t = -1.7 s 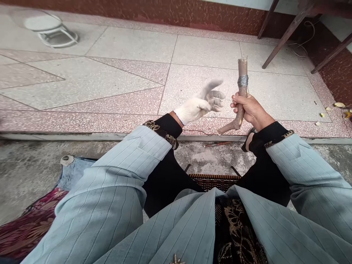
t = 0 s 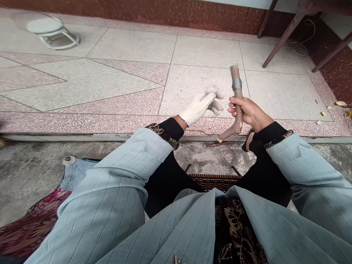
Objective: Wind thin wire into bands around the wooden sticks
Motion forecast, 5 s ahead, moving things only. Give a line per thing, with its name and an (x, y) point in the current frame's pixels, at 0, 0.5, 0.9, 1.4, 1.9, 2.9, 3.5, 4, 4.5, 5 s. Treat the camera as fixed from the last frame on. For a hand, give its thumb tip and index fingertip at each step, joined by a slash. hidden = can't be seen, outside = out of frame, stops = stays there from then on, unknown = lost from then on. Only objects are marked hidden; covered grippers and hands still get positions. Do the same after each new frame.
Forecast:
bent wooden stick with wire band: (239, 103) (237, 97) (236, 101) (247, 92) (260, 86) (235, 102) (240, 103) (235, 123) (240, 100) (242, 125)
small coil of thin wire: (213, 95) (209, 100) (208, 111) (208, 112) (213, 108) (221, 109) (219, 111) (215, 115) (217, 113) (215, 115)
left hand: (219, 90)/(222, 97) (211, 98)/(213, 91) (209, 110)/(210, 102) (208, 108)/(212, 105) (212, 93)/(217, 104) (225, 102)/(232, 104) (222, 113)/(223, 117) (219, 116)/(218, 118) (224, 117)/(221, 121) (221, 121)/(217, 124)
right hand: (228, 100)/(233, 100) (226, 102)/(230, 99) (224, 106)/(230, 104) (236, 90)/(239, 93) (252, 77)/(253, 84) (224, 106)/(228, 104) (234, 89)/(232, 100) (228, 129)/(236, 132) (231, 95)/(234, 103) (234, 132)/(244, 128)

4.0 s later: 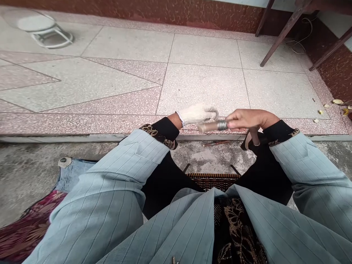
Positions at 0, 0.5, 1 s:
bent wooden stick with wire band: (234, 122) (238, 99) (241, 125)
right hand: (226, 129)/(235, 132) (230, 95)/(232, 102) (233, 131)/(242, 128)

